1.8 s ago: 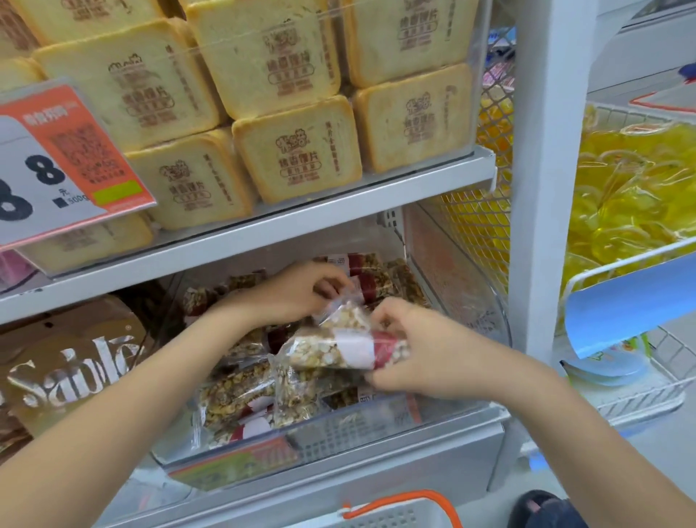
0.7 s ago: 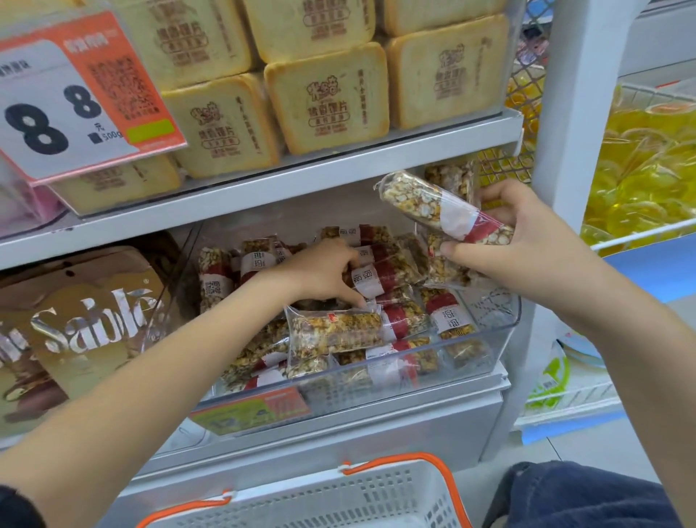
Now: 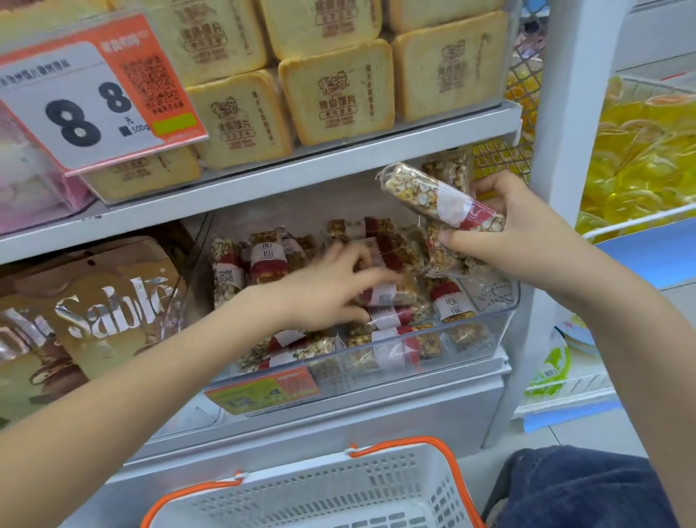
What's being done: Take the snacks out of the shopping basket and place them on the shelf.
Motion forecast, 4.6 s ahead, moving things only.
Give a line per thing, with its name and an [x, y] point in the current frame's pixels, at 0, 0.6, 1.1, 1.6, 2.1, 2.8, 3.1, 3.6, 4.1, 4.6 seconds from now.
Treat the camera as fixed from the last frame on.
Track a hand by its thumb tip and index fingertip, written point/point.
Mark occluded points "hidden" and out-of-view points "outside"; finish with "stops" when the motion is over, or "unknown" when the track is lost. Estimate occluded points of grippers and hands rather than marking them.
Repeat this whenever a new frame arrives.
wrapped nut bar with red and white label: [449, 223] [449, 223] [450, 224] [449, 220] [451, 220] [447, 220] [449, 220] [449, 221] [451, 221] [377, 237]
wrapped nut bar with red and white label: [368, 296] [392, 288] [380, 291] [378, 298] [382, 291] [380, 295] [385, 300] stops
left hand: [368, 308]/[397, 274] [371, 277]/[399, 249] [372, 274]/[401, 273] [404, 319]/[387, 244] [382, 300]/[397, 269] [384, 310]/[373, 283] [392, 266]/[386, 248] [361, 288]/[367, 257] [388, 272]/[371, 238] [399, 270]/[376, 229]
right hand: [436, 226]/[466, 186] [439, 229]/[467, 188] [440, 231]/[468, 189] [442, 227]/[467, 187] [442, 226]/[467, 186] [438, 229]/[463, 188] [441, 228]/[465, 187] [443, 231]/[463, 189] [438, 232]/[461, 189] [418, 246]/[414, 244]

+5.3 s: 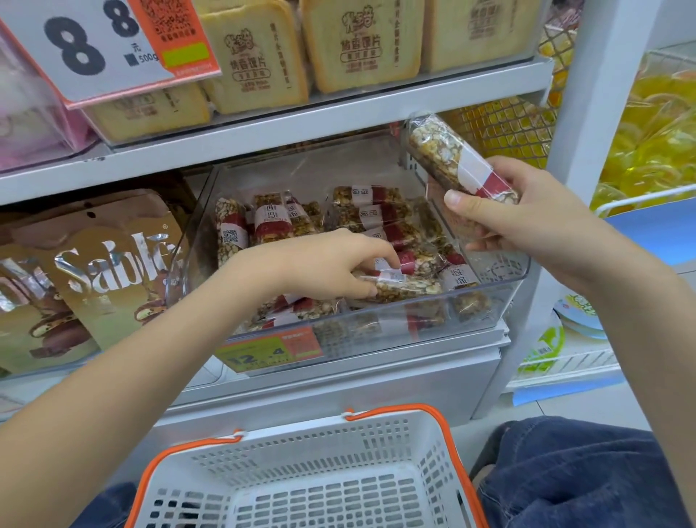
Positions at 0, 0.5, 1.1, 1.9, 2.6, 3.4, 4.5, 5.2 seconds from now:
wrapped nut bar with red and white label: [462, 163] [465, 163] [468, 161] [437, 208] [429, 214] [313, 189] stops
wrapped nut bar with red and white label: [391, 283] [388, 267] [401, 241] [392, 268] [392, 268] hidden hidden hidden
wrapped nut bar with red and white label: [232, 233] [232, 233] [232, 233] [232, 233] [232, 233] [232, 233] [232, 233] [250, 239]
wrapped nut bar with red and white label: [272, 221] [272, 221] [272, 221] [272, 221] [272, 221] [272, 221] [272, 221] [262, 237]
left hand: [382, 290]/[402, 268] [345, 228]/[414, 239] [397, 255]/[388, 216] [404, 229]/[401, 204] [414, 187]/[417, 176] [247, 350]/[264, 331] [232, 368]/[266, 312] [225, 374]/[240, 318]
right hand: [440, 193]/[445, 176] [443, 195]/[448, 182] [451, 192]/[453, 182] [436, 251]/[454, 190] [496, 222]/[501, 200] [291, 252]/[314, 215] [407, 246]/[433, 231] [265, 261]/[253, 195]

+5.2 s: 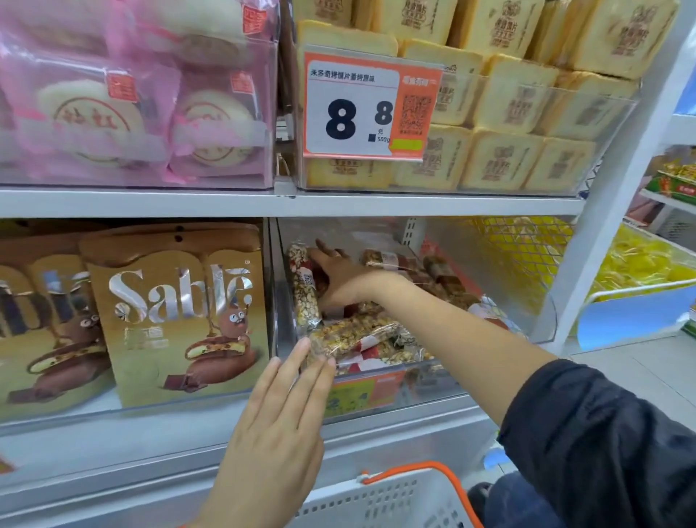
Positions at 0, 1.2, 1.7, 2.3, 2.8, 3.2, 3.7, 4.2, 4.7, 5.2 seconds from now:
wrapped nut bar with red and white label: [440, 272] [440, 272] [440, 272] [440, 272] [440, 272] [440, 272] [440, 272] [424, 255] [364, 316] [337, 289]
wrapped nut bar with red and white label: [303, 285] [323, 281] [323, 281] [323, 281] [323, 281] [323, 281] [323, 281] [323, 281] [323, 281] hidden
wrapped nut bar with red and white label: [329, 285] [325, 308] stops
wrapped nut bar with red and white label: hidden [377, 274] [353, 272] [343, 265] [323, 289] [316, 258] stops
left hand: [306, 420]/[323, 361] [312, 415]/[325, 364] [313, 412]/[325, 367] [311, 404]/[324, 367] [313, 411]/[325, 366] [315, 400]/[324, 366] [314, 410]/[323, 367] stops
right hand: [314, 308]/[304, 245] [406, 277]/[398, 271] [356, 285]/[347, 254] [359, 253]/[363, 252] [342, 288]/[309, 273] [325, 266]/[317, 241] [338, 256]/[334, 238] [410, 275]/[424, 239] [402, 288]/[337, 292] [327, 317]/[338, 263]

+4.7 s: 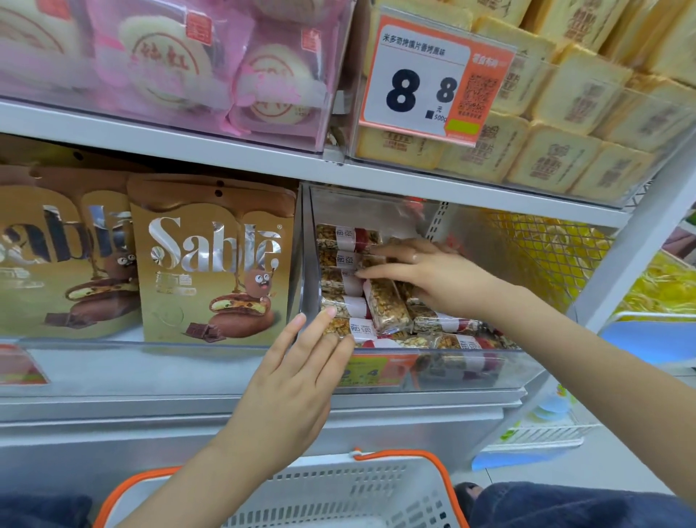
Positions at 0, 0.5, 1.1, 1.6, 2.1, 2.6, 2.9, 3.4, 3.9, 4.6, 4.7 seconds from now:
wrapped nut bar with red and white label: [384, 298] [361, 267] [362, 261] [343, 252] [356, 252] stops
wrapped nut bar with red and white label: hidden hidden hidden hidden [463, 276] [468, 258] [406, 291] [358, 299] [355, 268] [362, 268] [362, 268]
wrapped nut bar with red and white label: [428, 266] [428, 266] [428, 266] [428, 266] [428, 266] [428, 266] [428, 266] hidden hidden [429, 260] [445, 255]
right hand: [426, 277]/[361, 270] [348, 293]/[366, 242] [370, 278]/[367, 246] [358, 260]/[351, 239] [435, 259]/[462, 241] [480, 257]/[473, 261] [409, 298]/[417, 277] [370, 291]/[343, 272] [352, 279]/[341, 243] [436, 253]/[449, 249] [456, 250]/[470, 246]

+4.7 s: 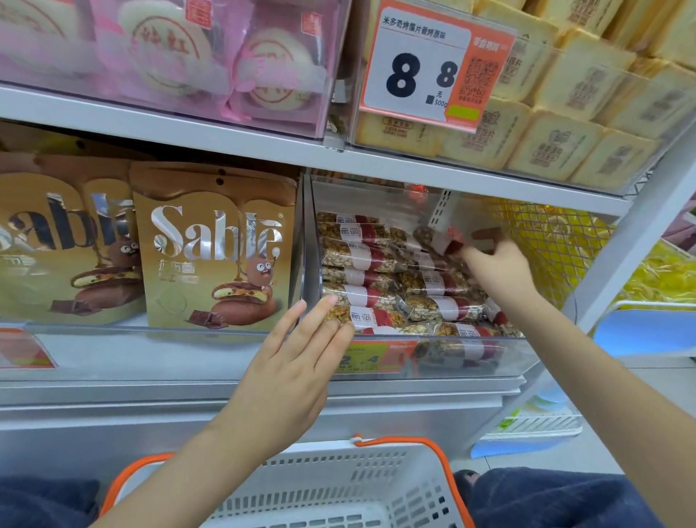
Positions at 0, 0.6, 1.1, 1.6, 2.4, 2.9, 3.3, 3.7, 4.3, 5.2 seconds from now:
wrapped nut bar with red and white label: [446, 244] [428, 266] [363, 302] [360, 279] stops
wrapped nut bar with red and white label: [387, 331] [387, 331] [387, 331] [387, 331] [387, 331] [390, 331] [389, 330] [391, 327] [393, 281] [467, 300]
right hand: [457, 239]/[471, 236] [433, 278]/[433, 246] [367, 303]/[354, 286] [361, 284]/[351, 260] [397, 272]/[395, 262] [401, 340]/[420, 335] [405, 334]/[389, 325] [404, 318]/[397, 322] [423, 292]/[434, 295] [499, 291]/[508, 278]

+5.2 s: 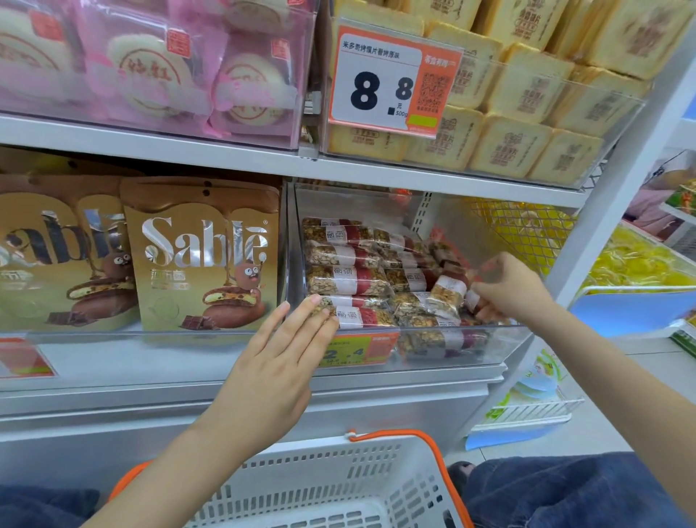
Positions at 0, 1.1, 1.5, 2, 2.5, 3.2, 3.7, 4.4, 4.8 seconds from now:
wrapped nut bar with red and white label: [447, 294] [356, 304] stops
right hand: [476, 284]/[484, 271] [388, 313]/[383, 281] [407, 295]/[402, 262] [442, 310]/[425, 288] [423, 295]/[408, 270] [313, 246]/[313, 216] [312, 241]/[323, 224] [396, 270]/[399, 260] [426, 335]/[402, 282]

